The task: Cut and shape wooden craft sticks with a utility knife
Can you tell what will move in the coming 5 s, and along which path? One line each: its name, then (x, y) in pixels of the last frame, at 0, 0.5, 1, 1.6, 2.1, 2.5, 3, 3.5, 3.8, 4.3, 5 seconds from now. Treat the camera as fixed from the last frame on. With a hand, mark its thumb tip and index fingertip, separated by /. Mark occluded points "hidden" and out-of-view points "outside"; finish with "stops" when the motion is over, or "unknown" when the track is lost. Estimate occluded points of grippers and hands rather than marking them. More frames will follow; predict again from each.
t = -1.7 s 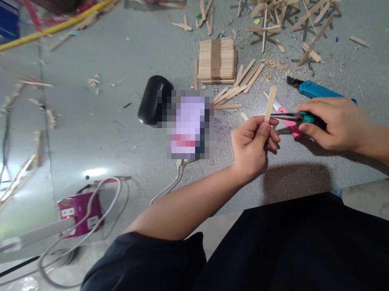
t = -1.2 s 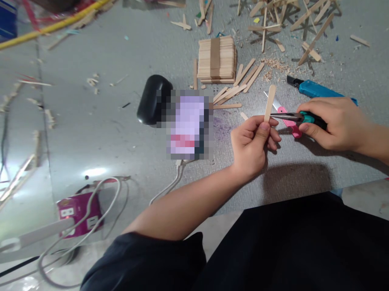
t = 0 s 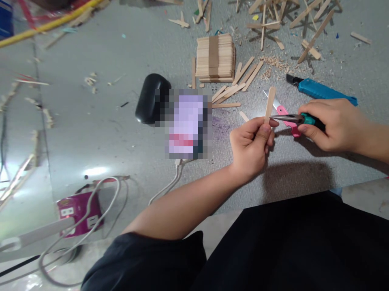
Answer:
left hand: (277, 120)/(280, 129) (278, 122)/(276, 137) (277, 117)/(276, 128) (275, 117)/(276, 123) (273, 119)/(277, 126) (275, 116)/(277, 126) (275, 118)/(277, 129) (271, 117)/(274, 127) (275, 116)/(276, 126) stops
right hand: (295, 129)/(296, 124) (297, 129)/(295, 123) (298, 123)/(295, 113) (298, 123)/(292, 118) (295, 127)/(294, 121) (295, 128)/(295, 123) (294, 133)/(303, 139) (296, 128)/(303, 135) (296, 126)/(295, 124) stops

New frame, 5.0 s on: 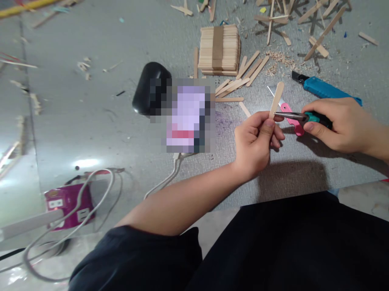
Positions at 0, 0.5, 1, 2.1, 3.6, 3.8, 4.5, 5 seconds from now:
wooden craft stick: (274, 107) (274, 106) (274, 108) (271, 120) (277, 102) (275, 104) (278, 107) (280, 96)
teal-handled needle-nose pliers: (308, 117) (307, 117) (308, 119) (306, 126) (309, 113) (309, 114) (310, 119) (313, 111)
left hand: (281, 115)/(282, 122) (282, 116)/(283, 124) (281, 118)/(280, 122) (278, 111)/(272, 123) (287, 113)/(277, 113) (292, 113)/(276, 123) (286, 115)/(274, 127) (275, 94)/(278, 113)
right hand: (300, 126)/(296, 122) (300, 127)/(298, 121) (299, 128)/(298, 122) (298, 135)/(297, 129) (301, 122)/(302, 120) (301, 122)/(302, 121) (302, 125)/(309, 124) (304, 118)/(304, 112)

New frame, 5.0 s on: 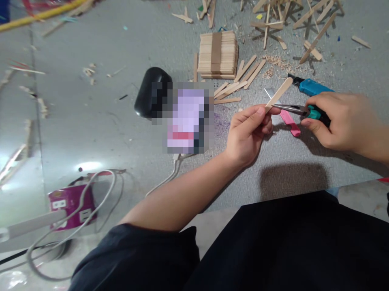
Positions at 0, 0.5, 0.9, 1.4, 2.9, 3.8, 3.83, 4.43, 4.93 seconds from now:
wooden craft stick: (275, 98) (275, 97) (258, 94) (259, 98) (292, 114) (296, 141) stops
teal-handled needle-nose pliers: (309, 112) (308, 111) (318, 93) (306, 106) (356, 60) (367, 57) stops
blue utility knife: (315, 87) (315, 87) (315, 87) (315, 87) (315, 87) (328, 89) (328, 91) hidden (346, 142)
left hand: (270, 96)/(274, 114) (271, 93)/(264, 128) (251, 98)/(249, 126) (254, 110)/(251, 132) (297, 126)/(297, 133) (287, 136)/(289, 139) (286, 136)/(289, 138) (302, 189)/(302, 146) (305, 190)/(302, 144)
right hand: (300, 119)/(301, 113) (297, 120)/(298, 111) (306, 102)/(311, 96) (299, 115)/(297, 103) (340, 73)/(348, 60) (314, 89)/(309, 76) (315, 88)/(308, 72) (343, 104)/(325, 61) (333, 146)/(321, 123)

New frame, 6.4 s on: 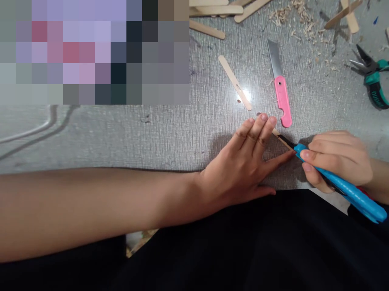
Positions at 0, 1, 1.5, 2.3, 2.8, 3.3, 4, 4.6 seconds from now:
blue utility knife: (336, 179) (325, 184) (349, 182) (342, 178) (342, 177) (335, 181) (338, 179) (341, 178)
right hand: (302, 164)/(301, 169) (299, 167)/(300, 174) (310, 170)/(322, 170) (308, 159)/(311, 165) (307, 159)/(309, 165) (305, 162)/(313, 174) unknown

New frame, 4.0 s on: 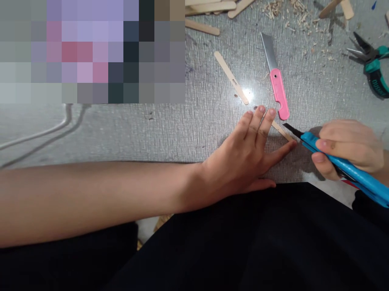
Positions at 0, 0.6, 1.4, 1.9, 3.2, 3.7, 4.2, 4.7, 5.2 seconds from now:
wooden craft stick: (277, 126) (276, 125) (276, 125) (276, 125) (276, 126) (274, 138) (277, 144) (275, 131) (270, 126)
blue utility knife: (335, 168) (337, 166) (337, 166) (336, 165) (343, 159) (307, 131) (354, 134) (356, 137) (351, 149)
left hand: (271, 184)/(298, 136) (272, 184)/(297, 137) (274, 182)/(296, 135) (271, 180)/(297, 136) (270, 180)/(298, 135) (280, 179)/(273, 141) (268, 178)/(278, 150) (258, 183)/(283, 143) (259, 192)/(287, 142)

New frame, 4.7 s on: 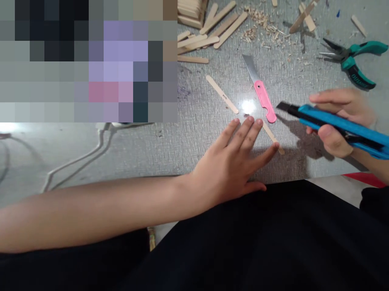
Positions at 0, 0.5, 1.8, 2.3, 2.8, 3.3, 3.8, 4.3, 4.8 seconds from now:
wooden craft stick: (270, 133) (265, 130) (261, 126) (262, 126) (264, 126) (263, 125) (264, 126) (266, 126) (267, 123)
blue utility knife: (339, 128) (332, 139) (315, 151) (315, 158) (315, 155) (315, 152) (314, 155) (317, 155) (324, 155)
left hand: (260, 186)/(278, 143) (263, 195)/(281, 142) (266, 189)/(280, 134) (264, 192)/(279, 132) (266, 189)/(281, 132) (265, 191)/(280, 132) (265, 188)/(279, 133) (264, 192)/(282, 131) (267, 188)/(281, 132)
right hand: (317, 136)/(297, 107) (304, 142)/(287, 128) (290, 144)/(282, 145) (286, 148)/(281, 149) unknown

